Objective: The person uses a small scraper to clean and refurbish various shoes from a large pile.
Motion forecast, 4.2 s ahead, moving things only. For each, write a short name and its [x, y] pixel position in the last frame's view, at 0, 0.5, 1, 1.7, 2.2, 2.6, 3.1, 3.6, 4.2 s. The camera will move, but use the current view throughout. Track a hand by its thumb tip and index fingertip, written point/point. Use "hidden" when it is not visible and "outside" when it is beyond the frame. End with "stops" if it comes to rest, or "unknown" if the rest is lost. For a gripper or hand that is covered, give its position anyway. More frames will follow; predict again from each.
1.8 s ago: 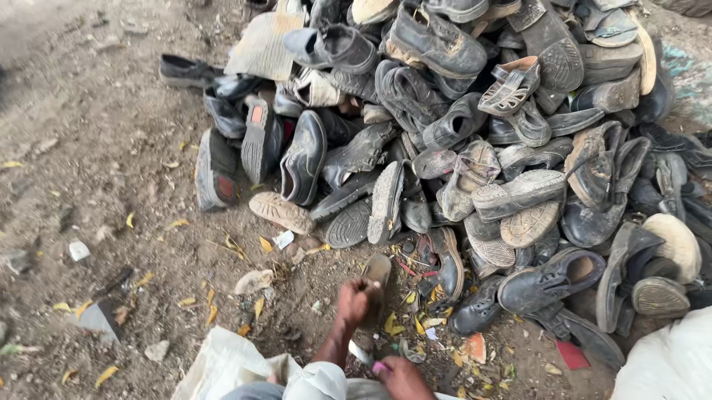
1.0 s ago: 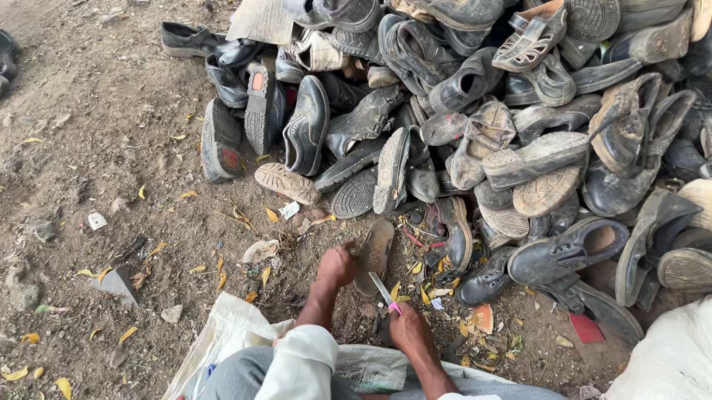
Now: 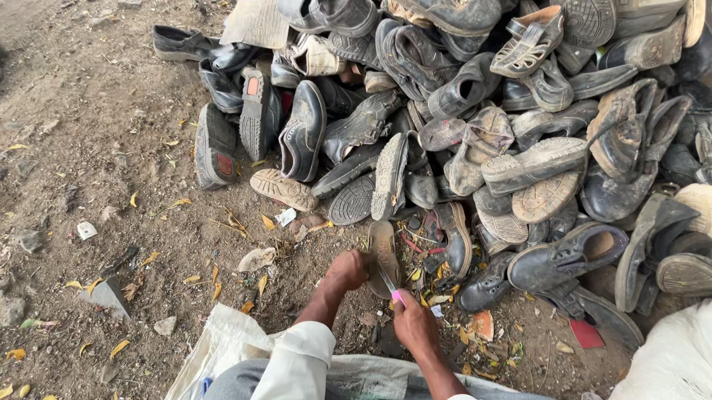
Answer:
pink-handled knife: [392, 288] [378, 277] [375, 279] [375, 295] [374, 296] [380, 298] [384, 305] [392, 293] [428, 271]
left hand: [367, 265]/[374, 258] [362, 266]/[367, 265] [361, 263]/[363, 267] [360, 263]/[363, 267] [366, 261]/[363, 264] [368, 260]/[363, 263] [370, 268]/[367, 263] [298, 242]/[310, 230] [147, 317]/[147, 324]
right hand: [397, 299]/[396, 292] [382, 282]/[384, 275] [384, 289]/[382, 283] [383, 305]/[383, 295] [381, 306]/[381, 293] [384, 319]/[386, 296] [383, 323]/[386, 301] [393, 313]/[398, 304] [422, 296]/[421, 289]

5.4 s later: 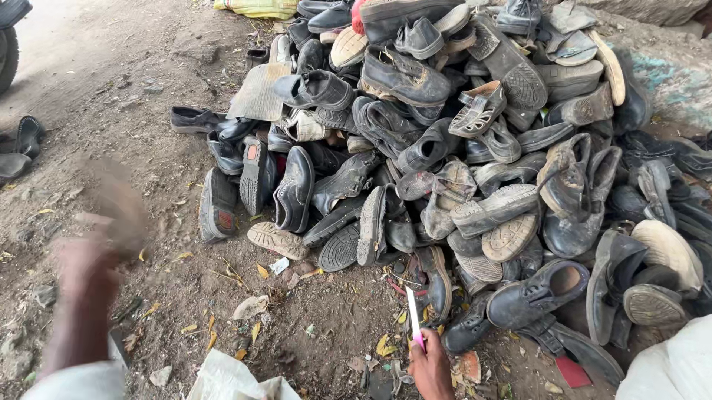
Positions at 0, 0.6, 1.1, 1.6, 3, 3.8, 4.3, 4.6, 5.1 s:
pink-handled knife: [415, 322] [412, 318] [425, 311] [425, 316] [374, 319] [380, 329] [372, 317] [376, 326] [376, 327]
small dusty black shoe: [400, 229] [400, 229] [402, 218] [341, 303] [358, 298] stops
black shoe with pale gray lettered sole: [373, 226] [374, 209] [370, 220] stops
left hand: [182, 254]/[183, 261] [386, 250]/[379, 227] [418, 244]/[417, 232] [383, 326]/[352, 294] [363, 320]/[357, 304] [357, 322]/[359, 305] [356, 317]/[358, 313] [358, 320]/[360, 313] [360, 322]/[360, 314]
right hand: [414, 344]/[416, 335] [408, 340]/[411, 333] [416, 329]/[421, 323] [417, 333]/[422, 328] [382, 331]/[379, 319] [390, 346]/[389, 329] [379, 331]/[379, 318] [389, 346]/[386, 332] [386, 345]/[384, 334]

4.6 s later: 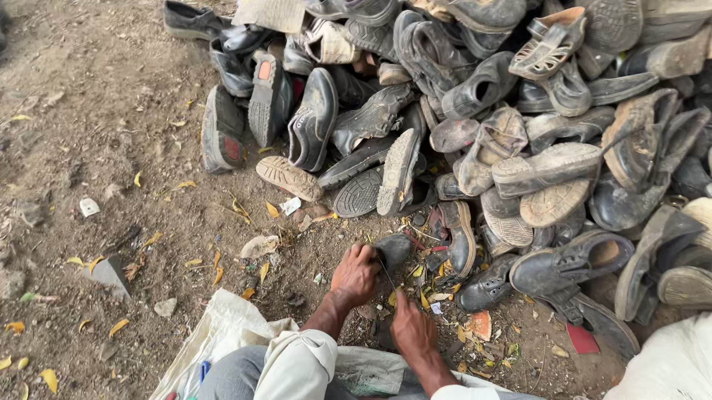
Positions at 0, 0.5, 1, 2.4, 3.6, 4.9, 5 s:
pink-handled knife: [392, 283] [390, 283] [390, 288] [379, 300] [382, 283] [370, 310] [369, 307]
small dusty black shoe: [379, 256] [377, 254] [380, 257] [380, 252] [368, 242] stops
left hand: [377, 279]/[378, 271] [378, 281]/[378, 272] [381, 275]/[379, 267] [382, 254]/[373, 253] [371, 263]/[367, 265] [380, 260]/[375, 263] [383, 258]/[378, 261]
right hand: [405, 305]/[402, 290] [401, 302]/[398, 290] [393, 293]/[389, 302] [380, 310]/[375, 308] [380, 285]/[379, 285] [370, 313]/[365, 311] [371, 315]/[364, 313]

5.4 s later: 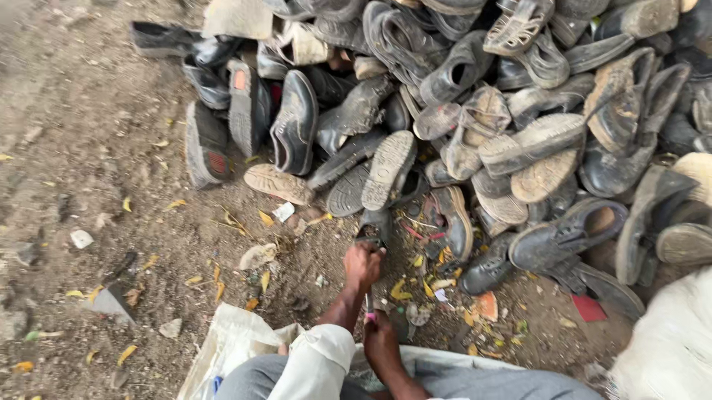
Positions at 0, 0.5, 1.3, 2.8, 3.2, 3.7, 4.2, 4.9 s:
pink-handled knife: [369, 308] [375, 292] [398, 293] [393, 290] [396, 285] [398, 282] [388, 290] [381, 290]
small dusty black shoe: [373, 232] [374, 236] [363, 248] [360, 248] [355, 258] [354, 251] [357, 256] [360, 255]
left hand: [384, 250]/[383, 254] [388, 249]/[384, 252] [391, 286]/[387, 279] [399, 261]/[394, 258] [382, 273]/[377, 271] [385, 259]/[385, 259] [386, 256]/[382, 256] [380, 249]/[377, 244]
right hand: [371, 316]/[367, 316] [362, 291]/[363, 291] [396, 298]/[397, 299] [390, 299]/[385, 297] [396, 289]/[397, 288] [398, 290]/[400, 290] [389, 297]/[389, 294] [380, 297]/[379, 296]

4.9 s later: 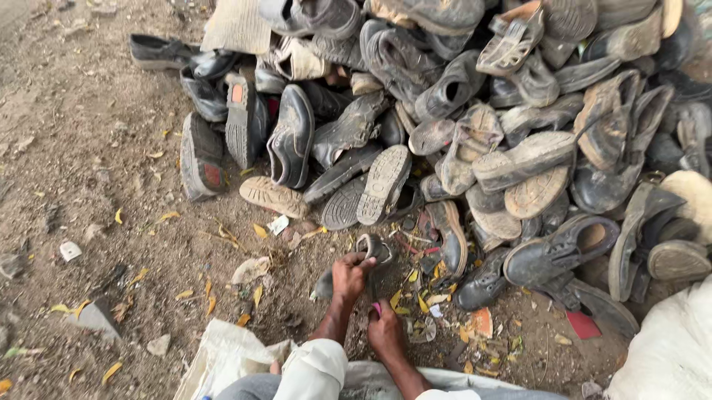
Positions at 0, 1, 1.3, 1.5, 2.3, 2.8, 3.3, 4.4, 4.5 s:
pink-handled knife: [375, 301] [388, 304] [385, 298] [385, 299] [383, 302] [384, 304] [378, 309] [371, 325] [371, 323]
small dusty black shoe: [354, 266] [366, 258] [359, 255] [361, 253] [361, 257] [363, 256] [360, 250] stops
left hand: [374, 259]/[371, 254] [387, 276]/[368, 266] [377, 274]/[364, 261] [379, 277]/[366, 273] [374, 274]/[370, 271] [377, 270]/[369, 260] [376, 265]/[368, 256] [374, 253]/[368, 248] [374, 256]/[366, 251]
right hand: [373, 308]/[373, 308] [389, 309]/[387, 308] [385, 307]/[387, 302] [384, 304]/[385, 299] [382, 309]/[383, 305] [382, 312]/[382, 311] [379, 323]/[373, 328] [368, 343]/[373, 331] [371, 340]/[374, 329]

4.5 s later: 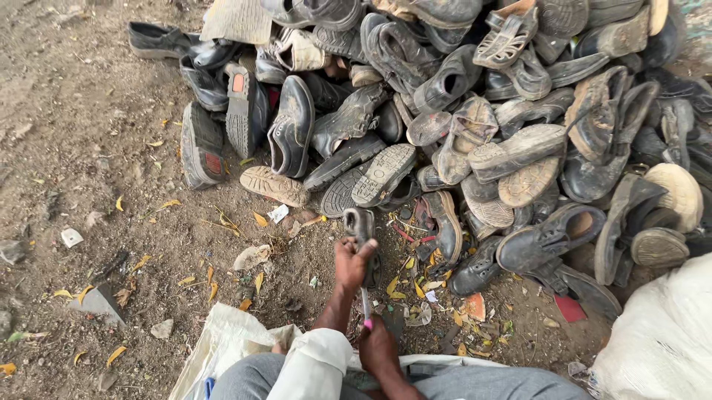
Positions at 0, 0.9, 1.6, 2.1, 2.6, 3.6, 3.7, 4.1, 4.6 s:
pink-handled knife: [367, 311] [387, 291] [382, 289] [380, 288] [369, 271] [363, 270] [361, 270] [364, 281] [364, 286]
small dusty black shoe: [360, 240] [342, 243] [342, 245] [341, 246] [342, 250] stops
left hand: [369, 246]/[361, 242] [357, 265]/[367, 258] [344, 239]/[346, 220] [352, 249]/[353, 233] [341, 249]/[358, 225] [344, 245]/[359, 226] [346, 246]/[359, 227] [347, 246]/[356, 235] [349, 244]/[361, 232]
right hand: [366, 328]/[370, 317] [385, 298]/[387, 283] [384, 304]/[389, 290] [381, 303]/[389, 289] [375, 284]/[379, 270] [376, 279]/[367, 272] [375, 273]/[363, 267] [372, 282]/[363, 275] [376, 295]/[368, 286]

